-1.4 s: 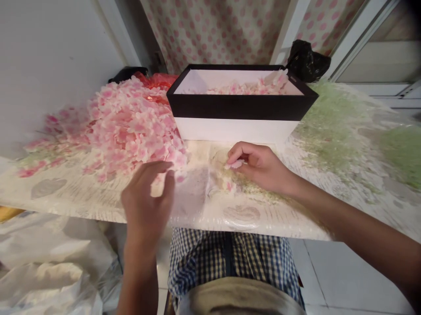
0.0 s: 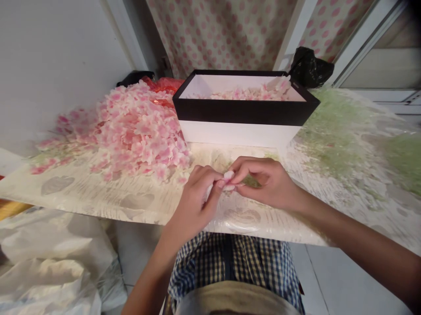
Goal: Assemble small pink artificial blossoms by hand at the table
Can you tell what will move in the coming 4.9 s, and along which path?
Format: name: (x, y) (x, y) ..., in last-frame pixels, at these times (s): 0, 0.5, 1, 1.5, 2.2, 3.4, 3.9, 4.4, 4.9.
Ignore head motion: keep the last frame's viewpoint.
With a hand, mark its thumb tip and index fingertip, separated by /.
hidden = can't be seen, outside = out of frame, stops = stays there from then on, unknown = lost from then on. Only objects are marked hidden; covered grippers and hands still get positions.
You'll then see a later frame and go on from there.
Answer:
small pink fabric petal piece: (228, 177) (238, 169) (245, 169) (244, 174) (245, 203) hidden hidden hidden hidden
pink and white artificial blossom: (229, 188) (227, 188) (218, 180) (221, 176) (228, 201) (232, 213) (220, 181) (232, 190) (232, 190)
left hand: (225, 183)/(226, 191) (223, 194)/(229, 189) (215, 180)/(217, 182) (231, 190)/(229, 194) (226, 207)/(218, 220) (226, 219)/(219, 232) (219, 183)/(215, 196) (177, 170)/(181, 163) (174, 157)/(178, 159)
right hand: (234, 187)/(235, 190) (235, 170)/(234, 172) (239, 174)/(238, 169) (239, 178)/(237, 173) (241, 202)/(241, 206) (237, 209)/(242, 217) (244, 177)/(242, 177) (247, 163)/(247, 168) (247, 163)/(235, 164)

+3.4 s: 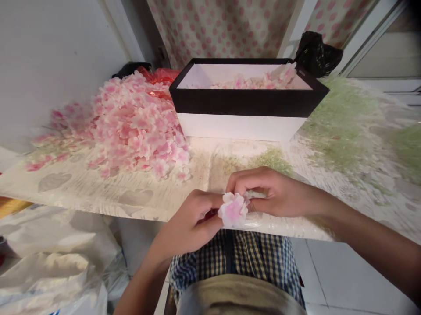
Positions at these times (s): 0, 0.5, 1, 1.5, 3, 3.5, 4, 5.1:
pink and white artificial blossom: (233, 210) (220, 177) (233, 186) stops
small pink fabric petal piece: hidden hidden hidden hidden (238, 171) (248, 162) (237, 180) (252, 153)
pale pink fabric petal layer: hidden hidden hidden hidden hidden (180, 179) (209, 167) (202, 177)
left hand: (227, 215)/(219, 229) (220, 179)/(216, 192) (175, 166)/(180, 158) (172, 152)/(176, 153) (235, 178)/(240, 174) (182, 182)/(185, 177) (202, 168)/(201, 168) (212, 172)/(221, 169)
right hand: (238, 205)/(244, 213) (245, 172)/(244, 172) (248, 157)/(248, 163) (248, 157)/(236, 159) (242, 176)/(249, 180) (243, 164)/(243, 164) (238, 176)/(237, 178) (252, 151)/(250, 153)

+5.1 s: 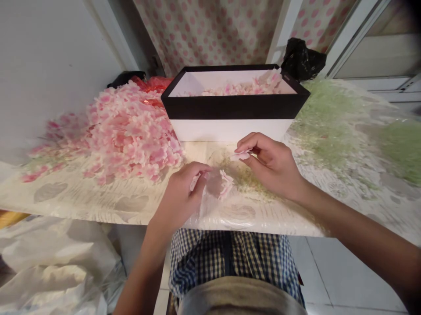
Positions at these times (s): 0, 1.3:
small pink fabric petal piece: (241, 156) (238, 188)
pale pink fabric petal layer: (196, 180) (223, 193)
left hand: (206, 175)/(214, 172) (219, 191)/(225, 185)
right hand: (241, 154)/(239, 156) (234, 187)/(235, 188)

